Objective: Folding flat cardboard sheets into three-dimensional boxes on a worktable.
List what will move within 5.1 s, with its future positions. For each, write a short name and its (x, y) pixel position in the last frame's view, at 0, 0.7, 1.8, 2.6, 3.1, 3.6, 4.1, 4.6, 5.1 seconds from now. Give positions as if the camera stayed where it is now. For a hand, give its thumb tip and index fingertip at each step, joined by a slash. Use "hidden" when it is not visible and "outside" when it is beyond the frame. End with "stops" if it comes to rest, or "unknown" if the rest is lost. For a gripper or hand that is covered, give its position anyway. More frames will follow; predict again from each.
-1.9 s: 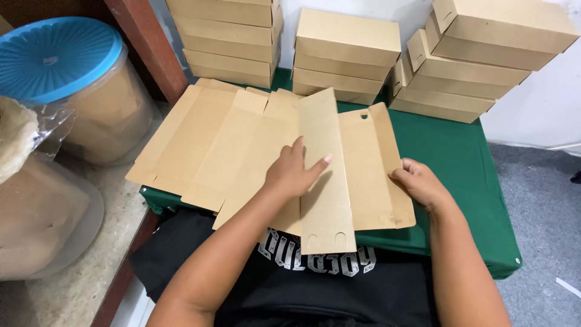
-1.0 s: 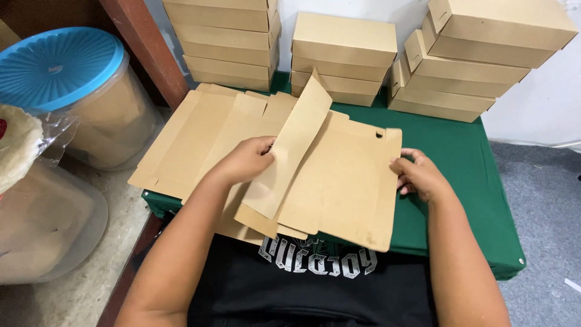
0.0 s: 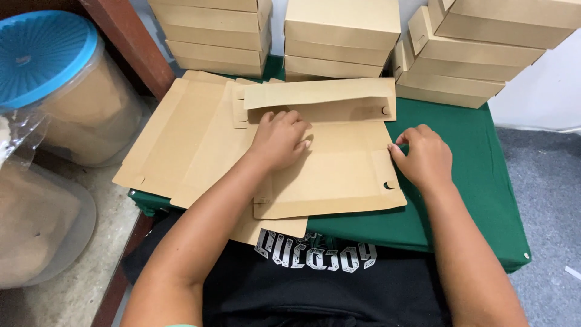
brown die-cut cardboard box blank: (325, 148) (325, 146) (318, 131) (320, 128) (319, 128) (321, 127) (319, 125) (319, 122) (325, 123)
left hand: (306, 145)/(302, 132) (322, 122)/(319, 90) (305, 183)/(304, 149) (305, 186)/(309, 163) (307, 156)/(307, 136) (273, 144)/(272, 124) (292, 144)/(296, 132) (295, 184)/(296, 165) (306, 122)/(295, 126)
right hand: (393, 148)/(401, 147) (367, 157)/(366, 154) (334, 182)/(334, 154) (342, 178)/(347, 174) (327, 159)/(329, 142) (385, 143)/(385, 134) (320, 191)/(327, 177) (331, 178)/(335, 174) (345, 122)/(349, 128)

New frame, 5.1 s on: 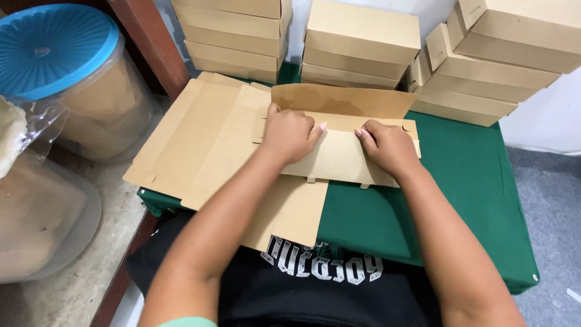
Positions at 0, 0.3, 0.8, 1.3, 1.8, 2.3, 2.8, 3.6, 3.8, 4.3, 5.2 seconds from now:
left hand: (321, 130)/(310, 132) (318, 127)/(309, 137) (328, 138)/(328, 122) (292, 135)/(294, 123) (336, 141)/(336, 129) (331, 140)/(324, 138) (338, 129)/(325, 139) (315, 130)/(315, 121) (318, 132)/(317, 122) (326, 149)/(326, 131) (309, 148)/(308, 129)
right hand: (360, 132)/(364, 138) (356, 139)/(363, 147) (350, 137)/(354, 123) (400, 146)/(406, 124) (348, 139)/(353, 121) (346, 149)/(352, 147) (346, 140)/(354, 148) (308, 162)/(318, 136) (355, 145)/(370, 122) (331, 158)/(336, 133) (335, 153)/(339, 133)

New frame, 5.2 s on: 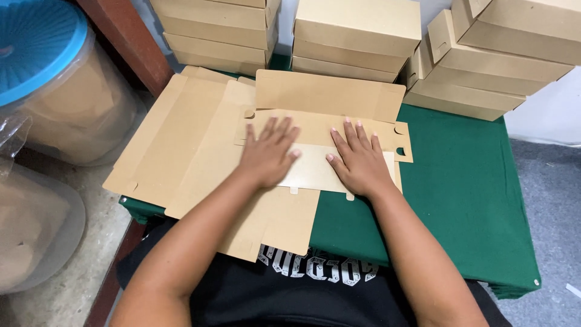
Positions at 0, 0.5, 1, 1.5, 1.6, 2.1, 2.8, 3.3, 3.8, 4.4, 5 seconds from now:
left hand: (298, 151)/(298, 130) (334, 161)/(334, 139) (299, 154)/(301, 135) (297, 155)/(297, 134) (299, 155)/(299, 133) (310, 161)/(316, 147) (277, 130)/(273, 113) (294, 143)/(280, 119) (313, 160)/(301, 133) (328, 147)/(321, 125) (327, 169)/(325, 149)
right hand: (327, 156)/(332, 133) (331, 156)/(336, 133) (307, 164)/(330, 134) (336, 167)/(350, 142) (337, 170)/(355, 143) (312, 169)/(319, 140) (303, 149)/(318, 121) (344, 149)/(351, 122) (334, 160)/(345, 134) (329, 172)/(344, 145) (328, 171)/(332, 153)

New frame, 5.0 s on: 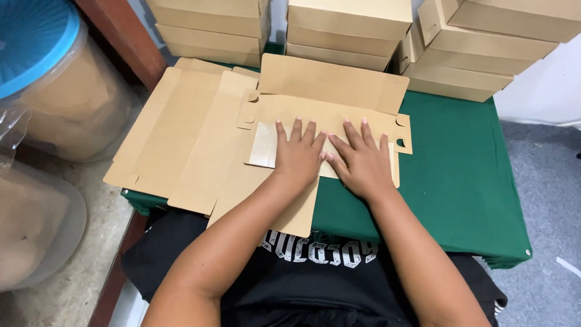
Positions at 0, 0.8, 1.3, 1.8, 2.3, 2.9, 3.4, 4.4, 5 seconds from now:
brown die-cut cardboard box blank: (327, 121) (327, 122) (331, 116) (332, 116) (333, 116) (329, 123) (291, 119) (305, 148) (274, 150)
left hand: (326, 153)/(323, 135) (283, 147)/(268, 128) (331, 165)/(325, 134) (320, 167)/(314, 131) (303, 168)/(304, 135) (266, 93)/(262, 92) (201, 107)/(201, 111) (264, 114)/(273, 101) (235, 147)/(225, 117)
right hand: (327, 155)/(330, 138) (356, 151)/(361, 141) (332, 164)/(346, 133) (331, 170)/(345, 132) (341, 171)/(348, 136) (358, 157)/(356, 141) (375, 141)/(390, 135) (386, 141)/(384, 134) (372, 139)/(373, 133)

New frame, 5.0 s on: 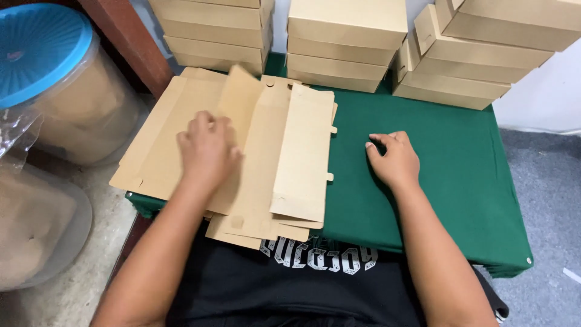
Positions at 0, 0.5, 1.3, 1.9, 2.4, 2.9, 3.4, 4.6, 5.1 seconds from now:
brown die-cut cardboard box blank: (272, 156) (282, 154) (309, 156) (313, 156) (314, 153) (302, 118) (333, 104) (312, 147) (300, 149)
left hand: (235, 153)/(225, 124) (301, 189)/(309, 158) (387, 197)/(381, 168) (251, 134)/(226, 103) (226, 127)/(229, 113) (209, 114)/(207, 98) (268, 153)/(250, 141) (424, 66)/(402, 91) (379, 98)/(385, 90)
right hand: (369, 147)/(371, 140) (372, 137)/(368, 130) (390, 145)/(390, 128) (407, 136)/(407, 118) (403, 131)/(400, 118) (419, 132)/(413, 122) (399, 128)/(402, 116) (396, 122)/(402, 144) (386, 126)/(381, 137)

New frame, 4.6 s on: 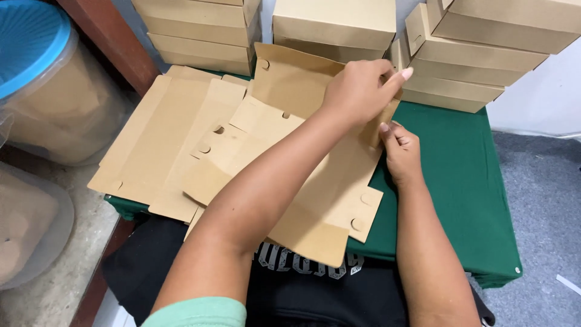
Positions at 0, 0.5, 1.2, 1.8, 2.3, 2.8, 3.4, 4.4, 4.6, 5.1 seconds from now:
brown die-cut cardboard box blank: (295, 150) (284, 151) (282, 150) (283, 154) (298, 158) (259, 108) (271, 124) (279, 160) (276, 160) (261, 161)
left hand: (407, 68)/(386, 94) (364, 100)/(371, 92) (379, 96)/(358, 92) (301, 142)/(293, 114) (258, 87)/(245, 71) (185, 97)/(181, 92) (260, 155)/(239, 115) (347, 193)/(346, 203) (339, 187)/(337, 198) (324, 204)/(322, 193)
right hand: (383, 125)/(389, 147) (373, 129)/(368, 140) (373, 127)/(375, 114) (357, 149)/(364, 149) (382, 127)/(384, 122) (397, 121)/(392, 110) (377, 131)/(375, 123) (379, 128)/(383, 106) (380, 127)/(378, 108) (352, 135)/(354, 102)

